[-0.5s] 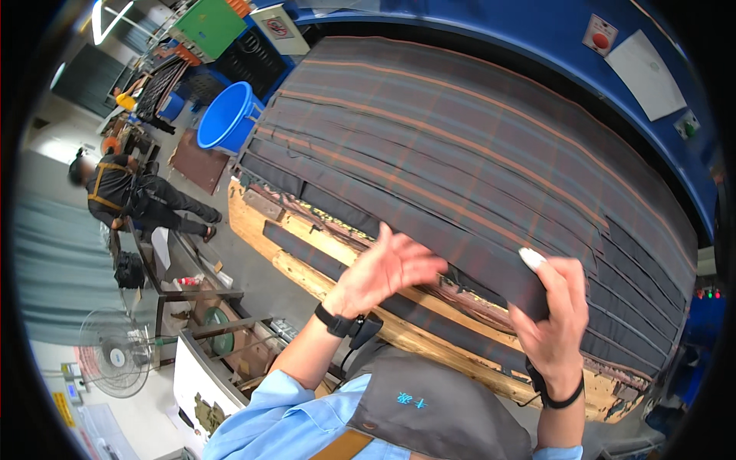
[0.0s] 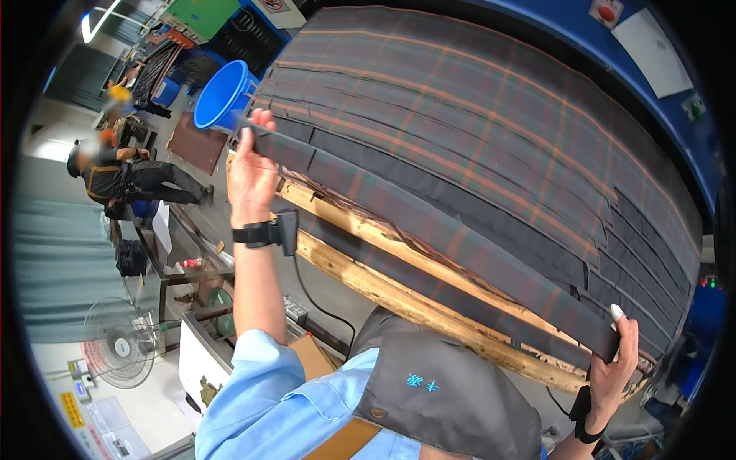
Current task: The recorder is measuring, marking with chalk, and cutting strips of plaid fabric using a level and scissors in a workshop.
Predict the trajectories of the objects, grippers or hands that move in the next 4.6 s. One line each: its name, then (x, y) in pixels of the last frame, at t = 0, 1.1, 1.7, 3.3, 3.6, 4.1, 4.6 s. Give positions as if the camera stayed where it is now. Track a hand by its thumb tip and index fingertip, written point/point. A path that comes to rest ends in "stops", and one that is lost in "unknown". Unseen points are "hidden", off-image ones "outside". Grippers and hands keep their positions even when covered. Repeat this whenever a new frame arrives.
dark plaid fabric strip: (414, 219) (443, 300) (452, 302) (427, 288) stops
plaid fabric strip with orange stripes: (414, 164) (414, 164) (414, 164) (414, 164) (448, 159) (437, 159) (412, 165)
left hand: (243, 130)/(255, 115) (255, 193)/(253, 198) (251, 189)/(250, 198) (437, 176)/(442, 178) (444, 170)/(447, 171) (447, 179)/(456, 184) (338, 126)/(361, 117)
right hand: (599, 356)/(615, 311) (571, 372)/(578, 367) (588, 357)/(587, 360) (547, 229)/(553, 216) (518, 216)/(529, 193) (514, 203)/(522, 167) (562, 283)/(573, 233)

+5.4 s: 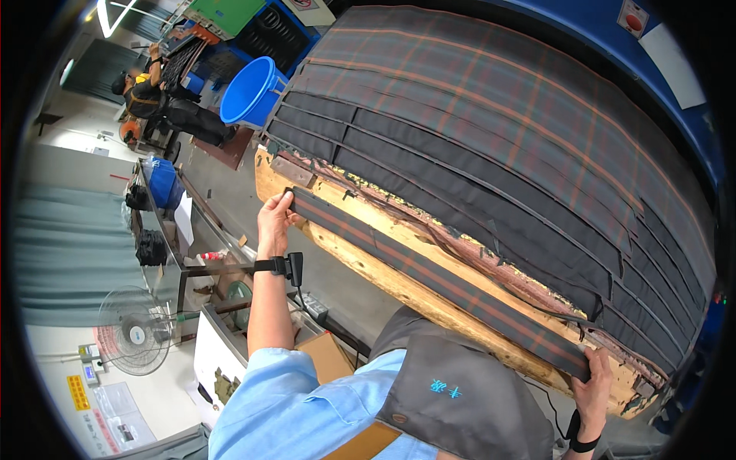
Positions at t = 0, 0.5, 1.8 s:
plaid fabric strip with orange stripes: (416, 268) (426, 271) (428, 285)
right hand: (579, 380)/(586, 352) (571, 375)/(587, 349) (607, 371)/(613, 368)

